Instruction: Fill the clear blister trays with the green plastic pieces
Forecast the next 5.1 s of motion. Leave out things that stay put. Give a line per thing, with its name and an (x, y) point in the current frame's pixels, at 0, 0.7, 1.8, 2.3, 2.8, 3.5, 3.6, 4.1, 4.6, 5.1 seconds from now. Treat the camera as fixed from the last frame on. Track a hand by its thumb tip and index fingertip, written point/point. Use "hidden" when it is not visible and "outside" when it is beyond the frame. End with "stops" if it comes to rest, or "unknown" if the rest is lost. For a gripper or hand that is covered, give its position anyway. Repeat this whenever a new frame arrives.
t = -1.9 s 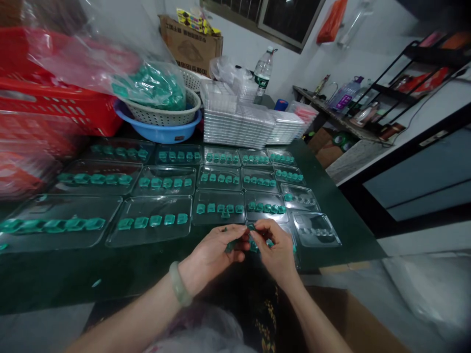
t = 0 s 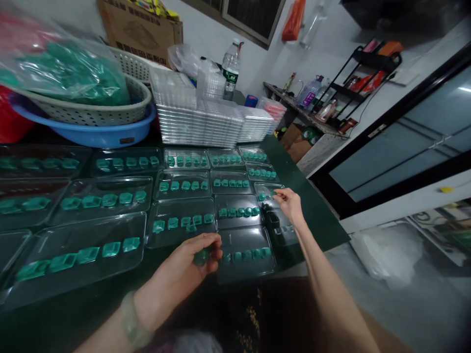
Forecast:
green plastic piece: hidden hidden (224, 253) (228, 255) (225, 254) (280, 206) (283, 196) (277, 195) stops
handful of green plastic pieces: (202, 256) (208, 251) (206, 265) (210, 267) (207, 263) (216, 256) (212, 254) (208, 249) (205, 251) (204, 252)
left hand: (214, 238)/(218, 238) (218, 235)/(223, 235) (218, 246)/(225, 246) (230, 256)/(232, 258) (224, 252)/(231, 244) (231, 240)/(235, 240) (224, 236)/(231, 237) (221, 232)/(227, 234) (218, 234)/(223, 237) (218, 235)/(222, 237)
right hand: (275, 196)/(273, 193) (273, 200)/(268, 201) (231, 254)/(219, 248) (233, 259)/(227, 265) (233, 266)/(230, 254) (277, 207)/(278, 204) (281, 196)/(282, 195) (278, 193)/(277, 194) (280, 191)/(279, 191) (278, 196)/(276, 196)

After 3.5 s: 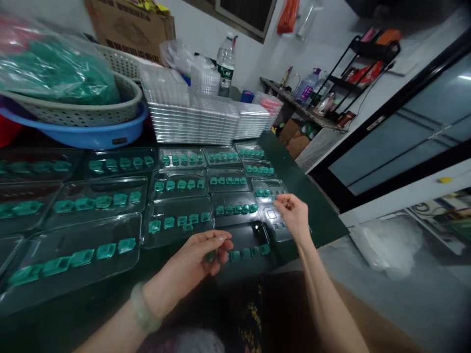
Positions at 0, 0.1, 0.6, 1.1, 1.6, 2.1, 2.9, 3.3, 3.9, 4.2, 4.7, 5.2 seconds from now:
green plastic piece: (277, 202) (280, 192) (274, 191) (275, 190) (274, 192) stops
green plastic piece: hidden hidden hidden hidden hidden hidden (201, 268) (218, 255) (247, 235) (285, 191) (278, 191) (277, 196)
handful of green plastic pieces: (212, 255) (207, 252) (204, 248) (201, 250) (200, 251) (199, 253) (198, 254) (206, 259) (222, 259) (213, 256) (212, 252) hidden
left hand: (226, 238)/(231, 237) (219, 234)/(227, 235) (216, 230)/(223, 232) (214, 232)/(219, 235) (213, 234)/(218, 235) (213, 235)/(219, 236) (207, 240)/(212, 236) (223, 252)/(226, 245) (231, 246)/(233, 250) (224, 241)/(227, 244) (224, 238)/(226, 241) (205, 224)/(220, 224)
right hand: (274, 203)/(275, 200) (278, 192)/(279, 191) (275, 189)/(274, 190) (277, 187)/(276, 188) (276, 192)/(274, 192) (273, 194)/(271, 196) (216, 262)/(212, 253) (226, 258)/(226, 248) (255, 235)/(255, 226) (284, 192)/(284, 188) (278, 191)/(277, 189) (275, 193)/(276, 184)

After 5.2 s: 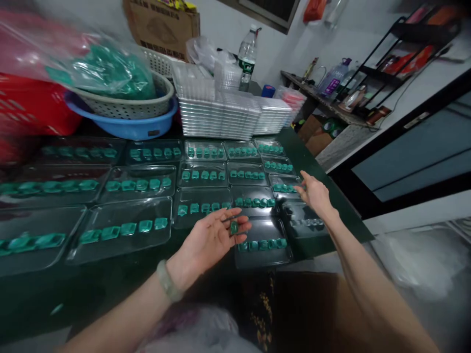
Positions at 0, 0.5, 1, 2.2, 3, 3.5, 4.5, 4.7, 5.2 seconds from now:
green plastic piece: (234, 227) (233, 237) (235, 239) (237, 240) (233, 240) (221, 231) (219, 245) (224, 242) (230, 236)
left hand: (228, 210)/(241, 211) (232, 229)/(240, 221) (236, 239)/(242, 229) (231, 253)/(247, 253) (227, 249)/(237, 244) (219, 238)/(223, 226) (222, 240)/(215, 242) (225, 242)/(221, 244) (234, 237)/(225, 254)
right hand: (293, 188)/(295, 179) (239, 243)/(232, 234) (242, 243)/(236, 239) (234, 250)/(232, 246) (236, 246)/(233, 249) (227, 238)/(221, 239) (226, 251)/(223, 243) (230, 250)/(230, 241) (233, 249)/(233, 243)

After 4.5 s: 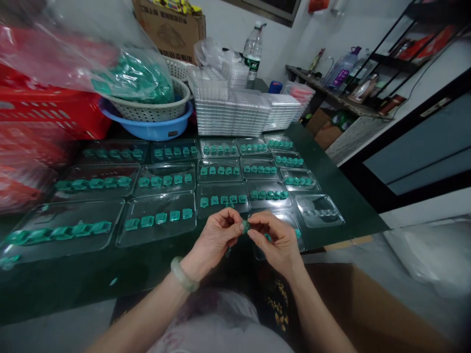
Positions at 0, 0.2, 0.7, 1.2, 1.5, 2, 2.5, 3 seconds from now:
green plastic piece: (245, 227) (248, 225) (253, 219) (279, 207) (286, 203) (289, 205) (324, 181) (313, 180)
left hand: (247, 223)/(241, 225) (250, 224)/(246, 227) (258, 220)/(251, 235) (286, 201)/(283, 215) (294, 200)/(293, 206) (300, 205)/(296, 209) (255, 193)/(255, 193) (235, 196)/(234, 195)
right hand: (252, 232)/(249, 224) (255, 231)/(254, 224) (257, 231)/(256, 226) (282, 214)/(282, 210) (290, 207)/(291, 203) (294, 211)/(294, 206) (324, 177)/(325, 179) (315, 177)/(315, 178)

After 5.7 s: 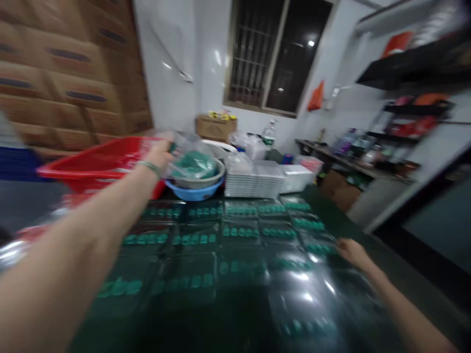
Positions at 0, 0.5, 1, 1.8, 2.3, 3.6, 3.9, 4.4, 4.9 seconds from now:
handful of green plastic pieces: hidden hidden (270, 301) (266, 308) (263, 310) (260, 319) (255, 319) (271, 323) (266, 313)
green plastic piece: hidden hidden hidden (280, 291) (278, 296) (276, 298) (275, 302) (300, 313) (342, 292)

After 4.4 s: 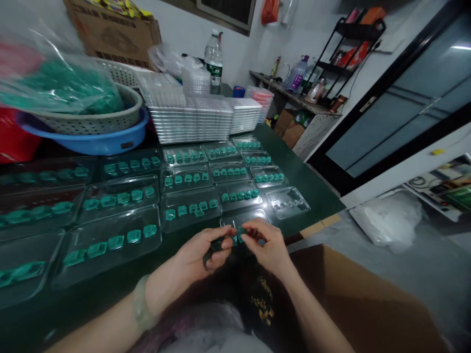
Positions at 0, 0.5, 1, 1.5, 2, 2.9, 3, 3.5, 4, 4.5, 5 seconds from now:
green plastic piece: (241, 231) (277, 205) (274, 208) stops
green plastic piece: hidden hidden hidden hidden (227, 230) (229, 230) (229, 228) (289, 200) (284, 206) stops
left hand: (230, 228)/(232, 234) (219, 225)/(227, 230) (219, 215)/(232, 221) (219, 211)/(236, 226) (225, 215)/(232, 228) (228, 223)/(229, 234) (227, 221)/(230, 227) (229, 221)/(236, 228) stops
right hand: (248, 234)/(244, 226) (279, 203)/(278, 202) (277, 207)/(277, 197) (231, 234)/(221, 236) (234, 230)/(227, 223) (236, 226)/(234, 224) (237, 229)/(234, 216) (289, 202)/(288, 198) (286, 204)/(283, 203) (288, 208)/(284, 206) (287, 209)/(284, 207)

